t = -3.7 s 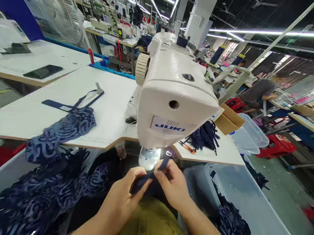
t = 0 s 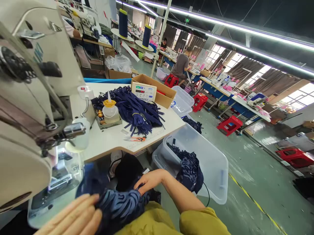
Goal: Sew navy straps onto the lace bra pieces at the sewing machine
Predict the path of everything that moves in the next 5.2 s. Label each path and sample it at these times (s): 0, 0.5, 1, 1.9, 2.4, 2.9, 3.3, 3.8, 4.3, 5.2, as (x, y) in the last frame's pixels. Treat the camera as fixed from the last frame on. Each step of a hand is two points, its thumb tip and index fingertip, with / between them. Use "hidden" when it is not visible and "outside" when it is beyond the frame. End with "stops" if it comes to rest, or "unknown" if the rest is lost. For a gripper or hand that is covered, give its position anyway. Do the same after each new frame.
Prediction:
navy lace bra: (118, 204) (114, 203) (106, 204) outside (79, 217) (79, 206) (82, 203) (80, 204) (81, 204) (78, 217)
right hand: (138, 201)/(138, 198) (110, 177)/(122, 187) (97, 182)/(100, 188) (53, 232)/(50, 228) (79, 178)/(80, 177) (82, 171)/(76, 175) (78, 171)/(74, 175) (77, 172)/(72, 176) (80, 171)/(76, 175) (83, 172)/(81, 174)

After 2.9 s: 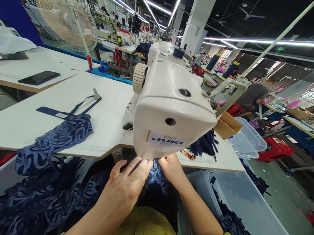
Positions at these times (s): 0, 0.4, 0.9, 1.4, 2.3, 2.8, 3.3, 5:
navy lace bra: (155, 178) (156, 176) (155, 176) (156, 177) (153, 184) (153, 184) (154, 183) hidden
left hand: (140, 175)/(153, 166) (140, 175)/(152, 165) (138, 176)/(150, 163) (146, 175)/(151, 165) (143, 183)/(153, 169) (144, 180)/(153, 168) (139, 180)/(151, 167) unknown
right hand: (160, 154)/(157, 155) (159, 153)/(155, 154) (157, 153)/(154, 154) (158, 153)/(155, 154) (160, 156)/(158, 156) (160, 155)/(159, 156) (159, 155)/(157, 154) (206, 137)/(206, 140)

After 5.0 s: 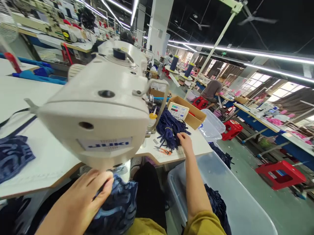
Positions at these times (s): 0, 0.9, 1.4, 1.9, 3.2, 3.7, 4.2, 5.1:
navy lace bra: hidden (107, 210) (108, 210) (108, 208) (114, 202) (115, 210) (116, 207) (119, 203)
navy strap with slider: (177, 137) (132, 167) (127, 169) (128, 166) hidden hidden hidden hidden
right hand: (177, 132)/(178, 135) (133, 162)/(136, 159) (129, 165)/(130, 160) (128, 162)/(130, 157) (121, 156)/(118, 146) unknown

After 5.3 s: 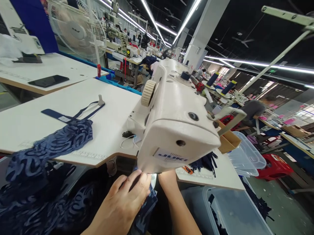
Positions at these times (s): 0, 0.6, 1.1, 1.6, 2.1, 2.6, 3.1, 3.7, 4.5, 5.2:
navy lace bra: (146, 206) (145, 191) outside (145, 205) (151, 201) (152, 200) (153, 196) (154, 193) (145, 181) (142, 180)
left hand: (145, 191)/(153, 182) (138, 196)/(156, 179) (148, 227)/outside (141, 203)/(156, 189) (147, 189)/(156, 179) (147, 190)/(156, 179) (144, 192)/(153, 179) (154, 210)/(154, 183) (136, 196)/(151, 185) (138, 198)/(154, 188)
right hand: (157, 159)/(152, 155) (152, 197)/(153, 201) (154, 213)/(150, 214) (154, 177)/(155, 177) (160, 171)/(159, 170) (160, 172)/(159, 170) (170, 180)/(175, 184) (192, 180)/(186, 180) (164, 175)/(161, 171) (160, 182)/(158, 170)

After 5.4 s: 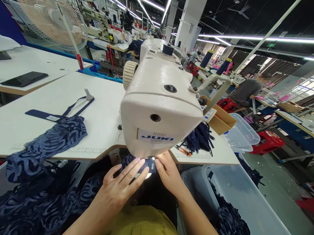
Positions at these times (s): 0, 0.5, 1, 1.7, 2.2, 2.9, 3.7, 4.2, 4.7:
navy lace bra: (140, 166) (137, 166) (137, 166) (137, 165) (140, 165) (137, 183) (175, 179) (159, 180) (138, 202)
navy strap with slider: hidden hidden hidden hidden hidden hidden (123, 187) (52, 172) (141, 179)
left hand: (134, 181)/(150, 170) (131, 180)/(146, 167) (133, 181)/(147, 165) (131, 181)/(146, 166) (130, 183)/(143, 166) (134, 203)/(142, 188) (70, 206)/(64, 219) (20, 172)/(23, 172) (139, 183)/(139, 187)
right hand: (157, 162)/(150, 156) (154, 159)/(150, 164) (155, 158)/(148, 161) (155, 159)/(150, 165) (154, 158)/(147, 160) (149, 185)/(152, 187) (231, 156)/(231, 155) (199, 159)/(199, 158) (149, 185)/(143, 180)

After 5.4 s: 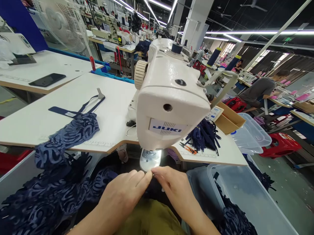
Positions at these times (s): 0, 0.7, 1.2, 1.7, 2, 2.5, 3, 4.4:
navy lace bra: (153, 186) (149, 191) (146, 186) (146, 187) (148, 188) (146, 181) (140, 179) (147, 161)
navy strap with slider: hidden hidden (152, 178) (153, 180) (157, 176) (166, 177) (168, 175) (159, 156)
left hand: (143, 182)/(150, 174) (144, 181)/(146, 183) (148, 184)/(147, 179) (152, 183)/(151, 183) (152, 185)/(153, 187) (153, 189)/(155, 186) (155, 188)/(159, 184) (153, 167)/(158, 158)
right hand: (158, 177)/(151, 171) (155, 185)/(152, 186) (155, 178)/(154, 183) (156, 181)/(153, 184) (156, 182)/(155, 180) (161, 185)/(161, 186) (163, 184)/(163, 185) (160, 145)/(155, 149)

